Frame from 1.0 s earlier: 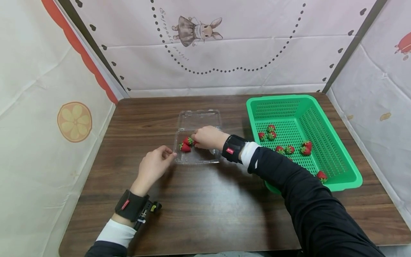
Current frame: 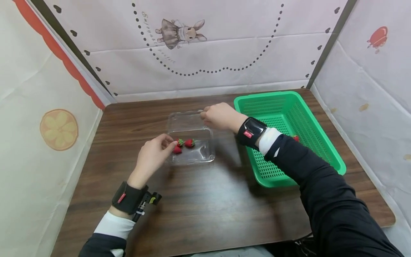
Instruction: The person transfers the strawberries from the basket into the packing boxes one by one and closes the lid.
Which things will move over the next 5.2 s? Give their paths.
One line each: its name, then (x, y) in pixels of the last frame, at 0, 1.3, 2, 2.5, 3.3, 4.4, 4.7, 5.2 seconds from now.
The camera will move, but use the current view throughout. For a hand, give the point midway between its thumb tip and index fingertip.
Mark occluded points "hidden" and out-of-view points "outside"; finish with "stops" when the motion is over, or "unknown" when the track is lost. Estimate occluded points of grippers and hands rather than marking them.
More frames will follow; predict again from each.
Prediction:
red strawberry: (295, 139) (295, 139) (295, 139) (295, 139) (288, 140) (289, 138) (288, 130) (271, 109)
left hand: (167, 143) (212, 143) (234, 148) (237, 148) (238, 157) (237, 159) (224, 154) (184, 145)
right hand: (198, 121) (254, 113) (274, 124) (279, 131) (280, 141) (281, 138) (277, 129) (260, 111)

